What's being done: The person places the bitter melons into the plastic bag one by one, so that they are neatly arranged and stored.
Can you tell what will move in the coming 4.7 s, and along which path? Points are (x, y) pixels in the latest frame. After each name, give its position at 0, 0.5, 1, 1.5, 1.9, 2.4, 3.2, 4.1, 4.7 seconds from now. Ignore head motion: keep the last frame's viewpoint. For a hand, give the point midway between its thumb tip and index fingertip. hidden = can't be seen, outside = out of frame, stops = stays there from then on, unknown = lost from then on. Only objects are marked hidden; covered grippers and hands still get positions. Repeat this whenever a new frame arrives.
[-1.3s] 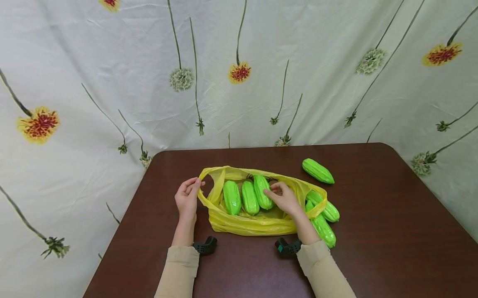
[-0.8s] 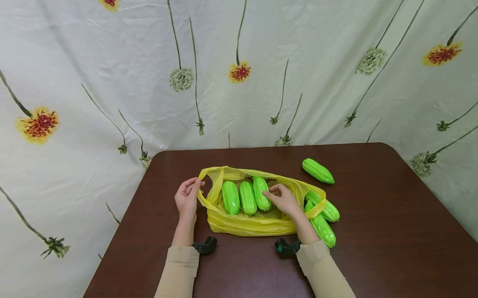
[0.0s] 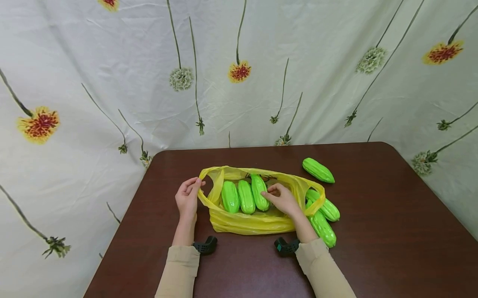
green bitter melon: (325, 207) (325, 207) (325, 207) (325, 207) (325, 207) (325, 207) (325, 207) (336, 190) (332, 176)
right hand: (255, 192) (255, 190) (257, 184) (268, 173) (292, 165) (315, 169) (315, 189) (328, 179) (327, 166)

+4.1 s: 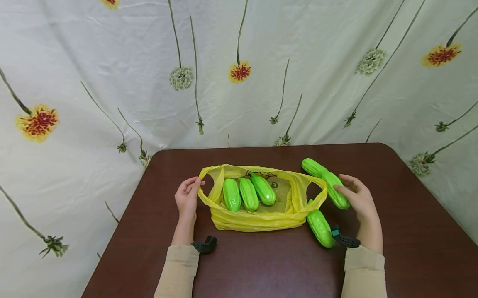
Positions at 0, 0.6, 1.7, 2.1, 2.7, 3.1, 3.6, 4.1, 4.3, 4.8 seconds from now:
green bitter melon: (336, 190) (332, 176) (285, 179) (281, 184) (281, 188) (280, 191) stops
right hand: (327, 180) (327, 166) (280, 171) (274, 176) (273, 180) stops

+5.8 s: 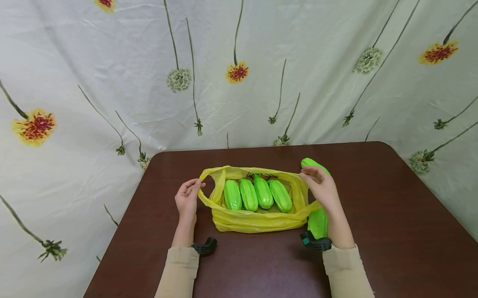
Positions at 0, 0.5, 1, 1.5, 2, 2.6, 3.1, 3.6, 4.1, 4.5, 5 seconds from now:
green bitter melon: (317, 223) (317, 223) (317, 223) (317, 223) (317, 225) (329, 216) (334, 200) (327, 186) (308, 177) (282, 179) (265, 184)
right hand: (293, 170) (314, 167) (322, 179) (322, 197) (310, 207) (319, 201) (324, 185) (318, 170) (300, 162) (275, 163) (258, 169)

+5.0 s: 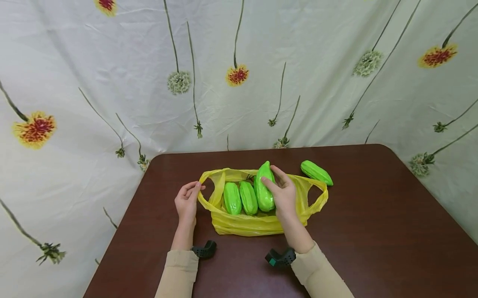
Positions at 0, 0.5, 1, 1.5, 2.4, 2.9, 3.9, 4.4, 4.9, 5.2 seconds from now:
green bitter melon: (264, 187) (251, 192) (247, 193) (242, 195) stops
right hand: (257, 171) (243, 176) (237, 179) (235, 181) (255, 169) (283, 160) (325, 160) (323, 169) (319, 172) (317, 171)

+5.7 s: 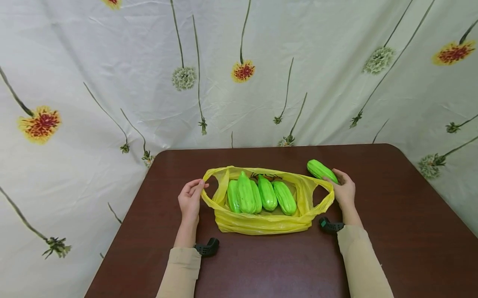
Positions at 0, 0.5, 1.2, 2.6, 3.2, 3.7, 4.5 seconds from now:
green bitter melon: (323, 172) (331, 172) (337, 157) (296, 160) (281, 169) (271, 179) (269, 187)
right hand: (320, 172) (329, 172) (334, 159) (295, 163) (277, 171) (268, 180) (265, 185)

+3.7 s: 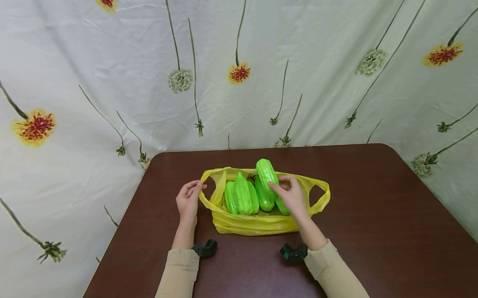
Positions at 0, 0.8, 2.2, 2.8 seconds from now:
green bitter melon: (268, 180) (266, 187) (261, 190) (261, 191)

